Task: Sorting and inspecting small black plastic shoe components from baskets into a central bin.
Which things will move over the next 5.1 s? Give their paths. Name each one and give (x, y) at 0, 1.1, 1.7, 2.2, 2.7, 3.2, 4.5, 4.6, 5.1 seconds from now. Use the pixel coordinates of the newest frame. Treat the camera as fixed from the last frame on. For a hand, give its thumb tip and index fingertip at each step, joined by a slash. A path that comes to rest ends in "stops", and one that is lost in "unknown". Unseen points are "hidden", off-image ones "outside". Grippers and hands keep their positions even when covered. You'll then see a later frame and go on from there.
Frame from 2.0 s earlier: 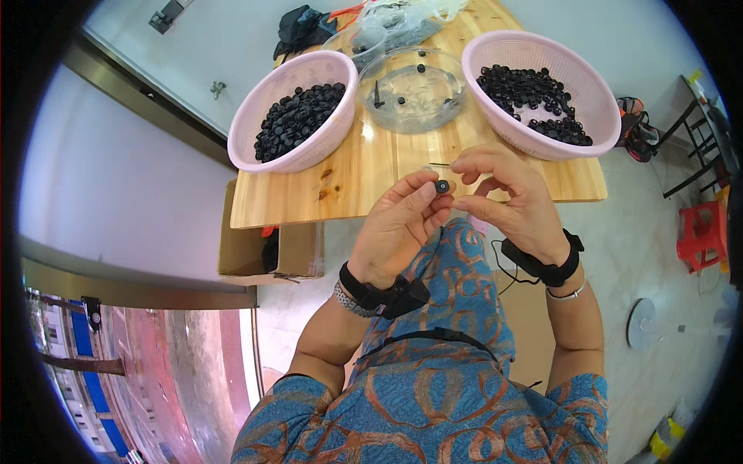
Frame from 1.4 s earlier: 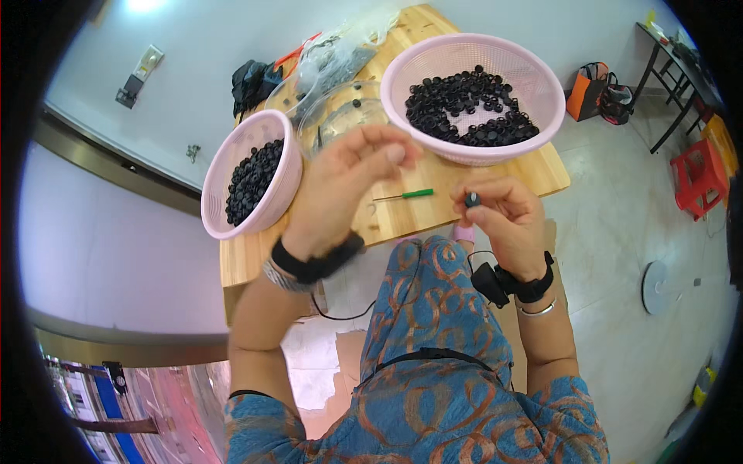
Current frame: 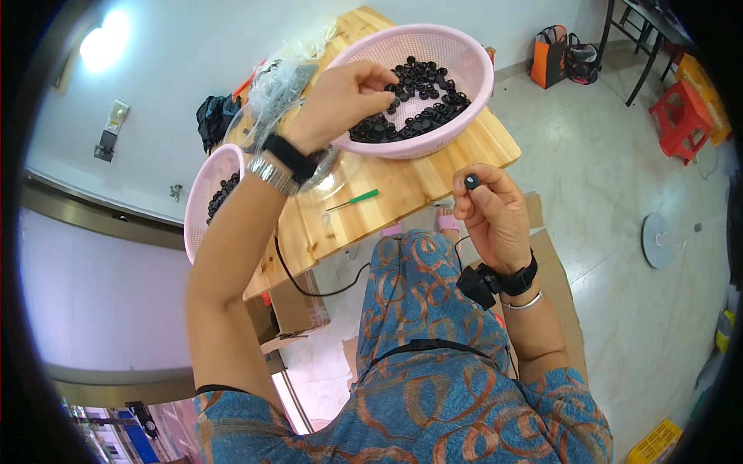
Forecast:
small black plastic insert with metal center: (471, 181) (385, 226) (346, 248) (339, 252) (337, 254) (335, 255) (340, 258) (340, 259) hidden
round black plastic cap: (391, 88) (346, 242) (333, 244) (335, 246) (332, 249) (337, 249) (337, 259) (338, 260) (337, 267)
left hand: (387, 100)/(390, 85) (339, 252)/(344, 230) (327, 257)/(330, 229) (330, 259)/(327, 233) (322, 259)/(327, 235) (329, 260)/(331, 236) (334, 265)/(338, 245) (334, 266)/(339, 246) (328, 270)/(342, 254)
right hand: (480, 192)/(470, 169) (391, 238)/(384, 214) (354, 257)/(348, 240) (348, 261)/(341, 245) (348, 262)/(344, 249) (350, 262)/(345, 251) (355, 267)/(345, 259) (357, 269)/(345, 260) (355, 276)/(338, 268)

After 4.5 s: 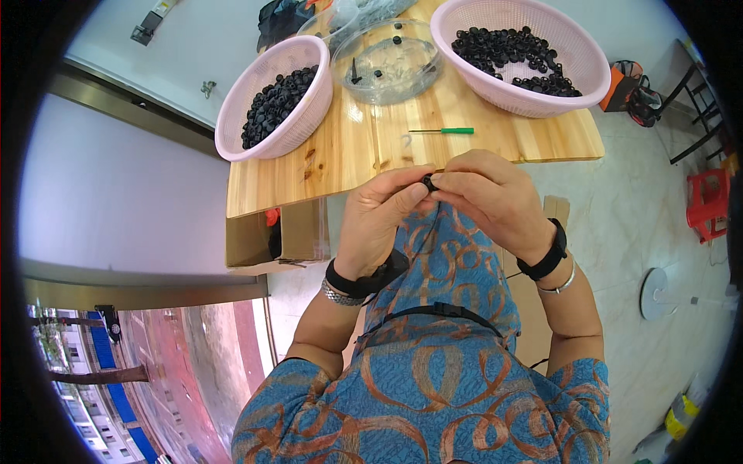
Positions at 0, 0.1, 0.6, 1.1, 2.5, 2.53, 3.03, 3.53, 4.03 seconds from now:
round black plastic cap: (428, 182) (429, 183) (426, 190) (438, 216) (430, 201) (424, 196) (333, 144) hidden hidden
left hand: (417, 189)/(425, 169) (418, 190)/(426, 171) (411, 192)/(429, 180) (423, 212)/(442, 203) (410, 195)/(431, 195) (404, 193)/(425, 191) (317, 151)/(323, 132) (280, 33)/(286, 29) (330, 38)/(329, 35)
right hand: (452, 196)/(450, 182) (452, 199)/(449, 183) (446, 207)/(437, 190) (449, 236)/(436, 205) (442, 216)/(432, 191) (444, 209)/(433, 185) (412, 181)/(408, 160) (432, 169)/(431, 154) (450, 160)/(450, 149)

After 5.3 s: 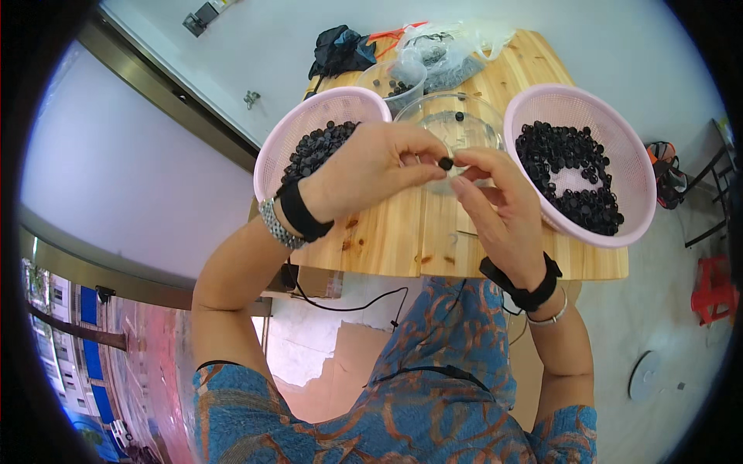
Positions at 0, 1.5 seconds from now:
small black plastic insert: (446, 164) (403, 220)
left hand: (433, 171)/(437, 155) (398, 224)/(401, 216)
right hand: (461, 184)/(461, 164) (443, 166)/(441, 160)

